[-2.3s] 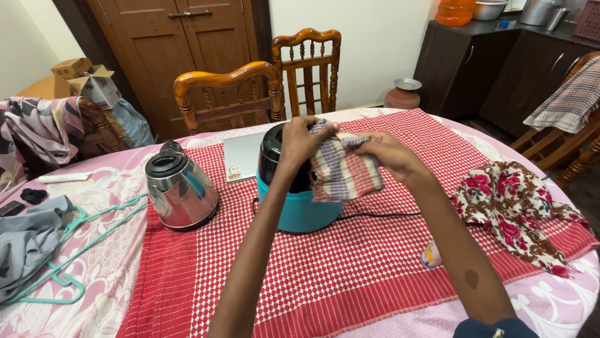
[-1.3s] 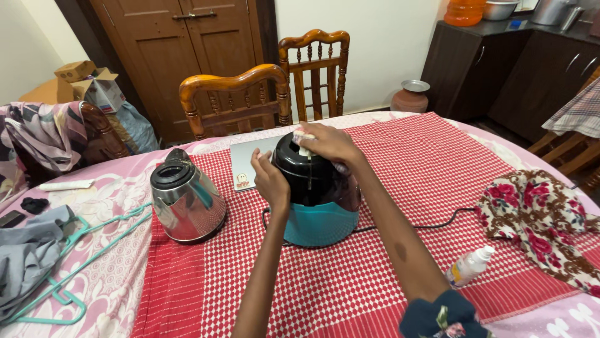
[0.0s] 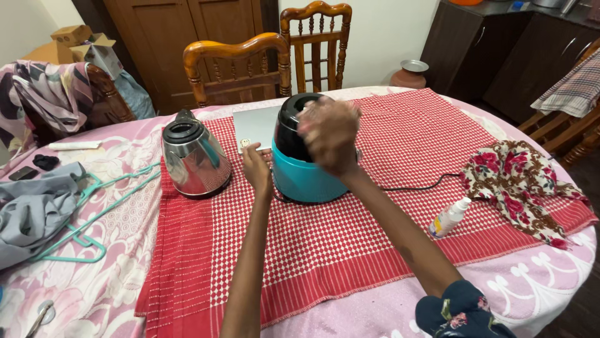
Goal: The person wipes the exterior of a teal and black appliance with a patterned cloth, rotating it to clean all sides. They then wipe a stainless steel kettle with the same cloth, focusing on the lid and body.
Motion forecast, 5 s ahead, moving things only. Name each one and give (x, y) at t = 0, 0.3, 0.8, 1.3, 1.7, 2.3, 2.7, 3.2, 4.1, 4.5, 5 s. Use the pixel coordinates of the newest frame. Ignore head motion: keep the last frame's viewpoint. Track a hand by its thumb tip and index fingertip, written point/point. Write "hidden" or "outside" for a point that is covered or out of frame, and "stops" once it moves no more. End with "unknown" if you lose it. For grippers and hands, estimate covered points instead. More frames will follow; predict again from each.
teal and black mixer base: (313, 153) (313, 153) (313, 153) (313, 153) (313, 153) (313, 153) (313, 153) (308, 148) (313, 149) (313, 146) (314, 134)
striped checked cleaning cloth: (330, 122) (319, 130) (298, 124) (281, 138) (294, 179) (346, 167) (334, 90) (312, 145) (356, 177) (328, 145) (324, 118)
left hand: (251, 146)/(260, 143) (254, 148)/(262, 143) (243, 154)/(253, 149) (222, 166)/(233, 158) (211, 168)/(223, 158) (240, 159)/(250, 152) (262, 150)/(259, 150) (261, 148)/(261, 143) (273, 149)/(270, 145) (276, 146)/(274, 139) (280, 139)/(271, 121)
right hand: (316, 126)/(311, 112) (287, 155)/(281, 126) (265, 138)/(271, 114) (274, 151)/(271, 131) (283, 185)/(271, 170) (339, 176)/(322, 171) (330, 97)/(328, 79) (277, 164)/(277, 141) (363, 161)/(353, 168) (302, 159)/(295, 138) (291, 128)/(292, 105)

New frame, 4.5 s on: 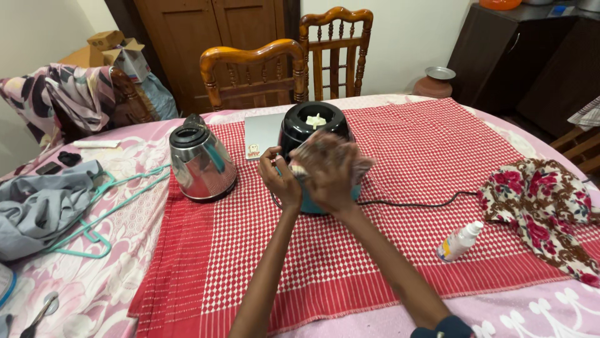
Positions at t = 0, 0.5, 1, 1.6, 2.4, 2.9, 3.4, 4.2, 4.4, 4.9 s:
teal and black mixer base: (317, 158) (319, 146) (316, 144) (318, 149) (321, 155) (319, 156) (319, 155) (325, 156) (322, 157) (311, 159)
striped checked cleaning cloth: (332, 158) (330, 130) (341, 112) (361, 129) (346, 189) (324, 139) (320, 117) (337, 208) (365, 196) (358, 155)
left hand: (279, 157)/(278, 149) (284, 150)/(278, 131) (295, 147)/(281, 131) (298, 166)/(283, 147) (299, 167)/(285, 147) (299, 175)/(275, 149) (298, 178)/(275, 153) (302, 166)/(296, 156) (356, 135)/(336, 114) (297, 116)/(293, 127)
right hand: (304, 171)/(299, 149) (296, 139)/(297, 116) (322, 93)/(333, 85) (366, 124)/(352, 124) (363, 173)/(351, 173) (301, 148)/(305, 119) (285, 116)/(291, 97) (326, 220)/(315, 215) (352, 189)/(346, 192) (367, 160)/(366, 152)

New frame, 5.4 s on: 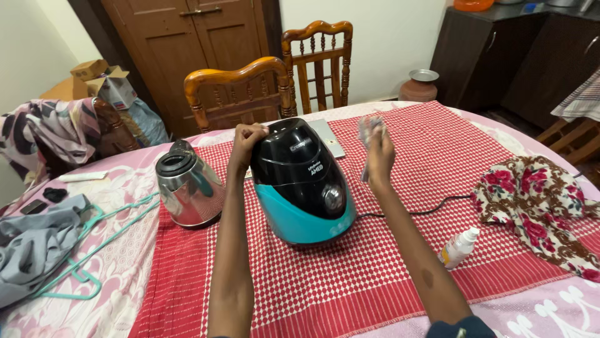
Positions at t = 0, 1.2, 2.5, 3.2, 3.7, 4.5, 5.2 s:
striped checked cleaning cloth: (370, 134) (328, 158) (310, 199) (291, 190) (306, 152) (317, 220) (316, 179)
left hand: (264, 131)/(266, 137) (256, 133)/(273, 136) (247, 192)/(249, 176) (273, 220)/(248, 175) (278, 221)/(251, 178) (268, 224)/(258, 186) (247, 230)/(255, 189)
right hand: (379, 127)/(369, 126) (329, 171)/(330, 150) (322, 185)/(311, 191) (272, 221)/(256, 200) (290, 155)/(303, 131) (319, 220)/(334, 210) (334, 186)/(327, 163)

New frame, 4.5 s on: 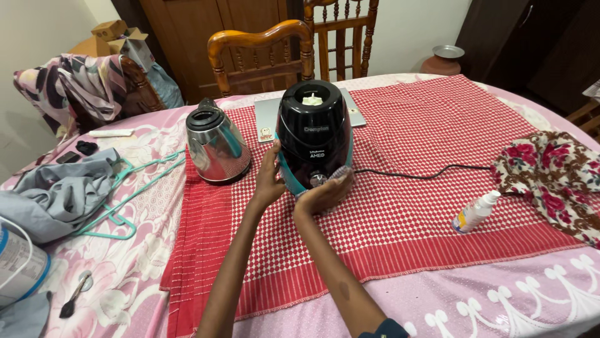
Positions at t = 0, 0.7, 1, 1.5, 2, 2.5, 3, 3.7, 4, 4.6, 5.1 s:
teal and black mixer base: (315, 140) (310, 141) (312, 143) (309, 143) (310, 140) (310, 147) (311, 143) (314, 139) (304, 147) (290, 145) (272, 147)
striped checked cleaning cloth: (336, 178) (340, 134) (320, 151) (290, 157) (311, 203) (370, 140) (320, 131) (328, 185) (364, 163) (290, 114) (282, 104)
left hand: (288, 181)/(281, 144) (268, 185)/(278, 147) (268, 185)/(278, 147) (262, 179)/(252, 157) (289, 157)/(276, 136) (278, 118)/(284, 99) (273, 116)/(281, 96) (321, 91)/(317, 99) (298, 101)/(299, 107) (249, 107)/(257, 103) (223, 121)/(231, 121)
right hand: (338, 178)/(352, 171) (358, 140)/(352, 120) (303, 163)/(299, 141) (281, 179)/(262, 162) (305, 224)/(292, 215) (386, 118)/(369, 117) (293, 150)/(288, 133) (321, 203)/(315, 192) (380, 149)/(370, 143) (262, 129)/(258, 100) (275, 91)/(270, 91)

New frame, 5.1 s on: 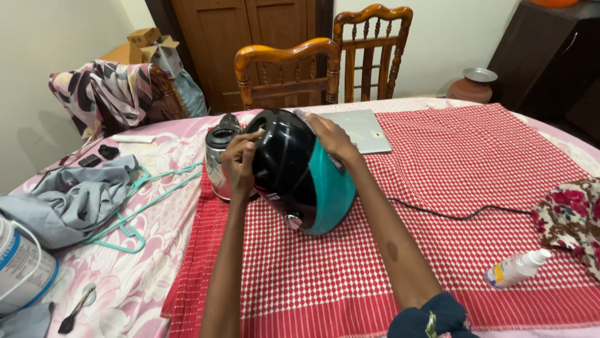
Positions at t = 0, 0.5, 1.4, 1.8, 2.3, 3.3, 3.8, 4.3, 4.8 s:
teal and black mixer base: (300, 172) (292, 172) (297, 174) (297, 173) (307, 176) (320, 179) (352, 179) (330, 178) (329, 183)
striped checked cleaning cloth: (314, 127) (331, 181) (318, 141) (346, 166) (311, 140) (372, 158) (399, 182) (373, 174) (375, 169)
left hand: (253, 143)/(261, 143) (253, 134)/(247, 142) (242, 140)/(250, 143) (251, 140)/(256, 142) (258, 135)/(265, 136) (308, 149)/(286, 154) (377, 152)/(364, 137) (331, 157)/(318, 134) (333, 197)/(292, 194)
right hand: (308, 114)/(302, 112) (325, 193)/(328, 167) (308, 121)/(306, 121) (347, 173)/(344, 152) (265, 139)/(260, 119) (380, 136)/(368, 141) (406, 136)/(382, 131) (386, 148)/(369, 144) (367, 138)/(348, 145)

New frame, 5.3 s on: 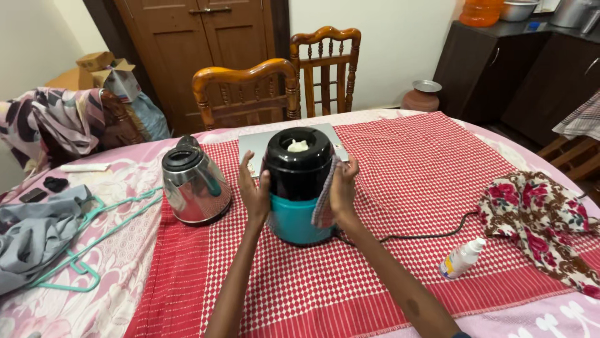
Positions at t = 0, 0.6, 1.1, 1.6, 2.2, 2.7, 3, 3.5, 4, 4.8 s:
striped checked cleaning cloth: (326, 195) (302, 193) (308, 146) (302, 202) (303, 147) (301, 184) (287, 212) (312, 213) (311, 177) (310, 128)
left hand: (269, 166)/(253, 150) (268, 141)/(288, 146) (275, 134)/(276, 141) (268, 121)/(273, 131) (235, 119)/(265, 107) (270, 126)/(280, 121) (268, 129)/(276, 134) (268, 131)/(274, 136) (269, 134)/(273, 108) (254, 134)/(253, 121)
right hand: (345, 166)/(348, 161) (277, 213)/(270, 192) (312, 142)/(310, 127) (277, 225)/(268, 205) (274, 140)/(293, 133) (282, 196)/(285, 172) (263, 235)/(250, 217) (307, 231)/(311, 200) (336, 171)/(318, 177) (274, 131)/(268, 127)

